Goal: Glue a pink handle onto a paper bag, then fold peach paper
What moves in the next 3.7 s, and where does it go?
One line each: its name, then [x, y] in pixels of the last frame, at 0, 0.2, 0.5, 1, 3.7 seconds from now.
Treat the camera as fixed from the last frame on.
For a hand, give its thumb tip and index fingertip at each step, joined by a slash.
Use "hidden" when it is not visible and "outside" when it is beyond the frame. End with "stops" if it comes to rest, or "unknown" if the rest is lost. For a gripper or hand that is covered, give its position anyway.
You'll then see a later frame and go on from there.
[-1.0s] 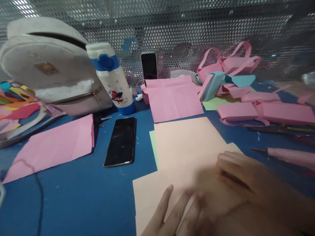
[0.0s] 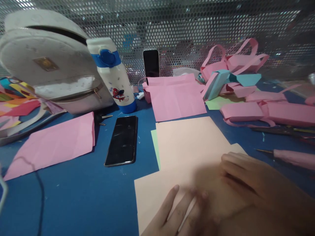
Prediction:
left hand: [196, 233]/[209, 210] [196, 233]/[210, 212] [202, 235]/[216, 215] outside/[216, 216] [200, 235]/[212, 215]
right hand: [223, 175]/[228, 183] [222, 176]/[228, 184] [223, 174]/[230, 184] [226, 197]/[205, 184] [217, 208]/[195, 180]

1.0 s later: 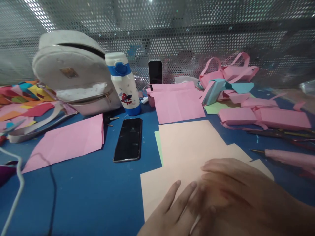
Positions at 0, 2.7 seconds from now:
left hand: [204, 231]/[213, 205] [199, 225]/[210, 205]
right hand: [222, 189]/[204, 178] [214, 200]/[194, 174]

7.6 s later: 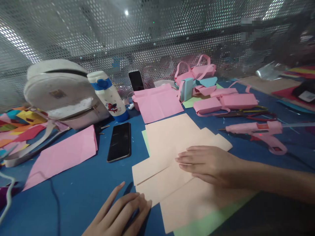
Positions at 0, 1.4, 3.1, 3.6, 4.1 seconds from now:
folded peach paper sheet: [181, 168] [179, 167] [178, 168] [183, 163] [186, 154]
left hand: [140, 231]/[152, 207] [237, 172]/[223, 169] unknown
right hand: [194, 174]/[179, 170] [195, 144]/[185, 161] [186, 154]/[186, 146] [187, 147]/[198, 146] [193, 139]/[180, 123]

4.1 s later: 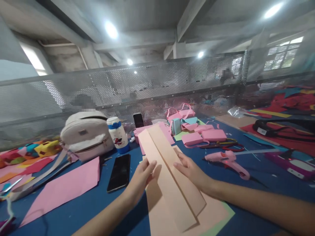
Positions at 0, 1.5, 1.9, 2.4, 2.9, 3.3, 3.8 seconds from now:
folded peach paper sheet: [170, 176] [173, 187] [167, 186] [166, 189] [168, 178] stops
right hand: [171, 163]/[166, 153] [174, 159]/[173, 159] [174, 160]/[175, 155] [175, 162]/[176, 151] [175, 165]/[174, 154] stops

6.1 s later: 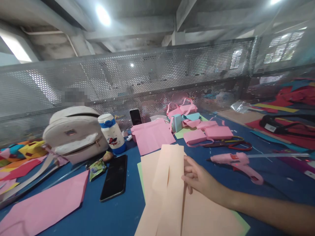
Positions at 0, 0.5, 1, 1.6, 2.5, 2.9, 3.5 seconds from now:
folded peach paper sheet: [167, 189] [167, 186] [167, 186] [167, 190] [169, 198] [170, 198] [168, 191]
right hand: [180, 176]/[176, 157] [179, 176]/[176, 156] [179, 176]/[177, 157] [179, 173]/[177, 165] [179, 188]/[177, 178] [182, 182]/[173, 171] [177, 186]/[174, 192]

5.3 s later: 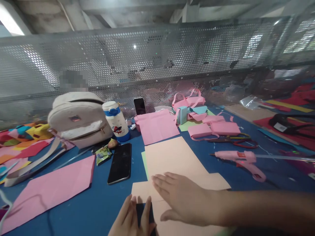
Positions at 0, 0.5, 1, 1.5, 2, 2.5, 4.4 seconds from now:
folded peach paper sheet: [180, 190] [179, 187] [176, 186] [177, 184] [178, 178] [177, 182] [172, 197]
right hand: [156, 223]/[151, 184] [166, 214]/[160, 176] [206, 204]/[195, 173] [191, 194]/[183, 183] [183, 171]/[183, 175] [180, 179]/[182, 179] [215, 169]/[220, 178]

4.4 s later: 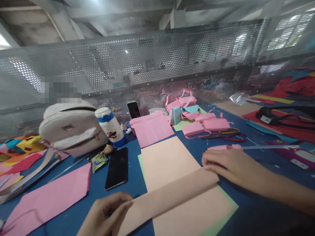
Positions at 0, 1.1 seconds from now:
folded peach paper sheet: [167, 195] [167, 184]
left hand: [134, 200]/[133, 212] [160, 176]/[157, 190]
right hand: [206, 165]/[211, 172] [191, 160]/[194, 167]

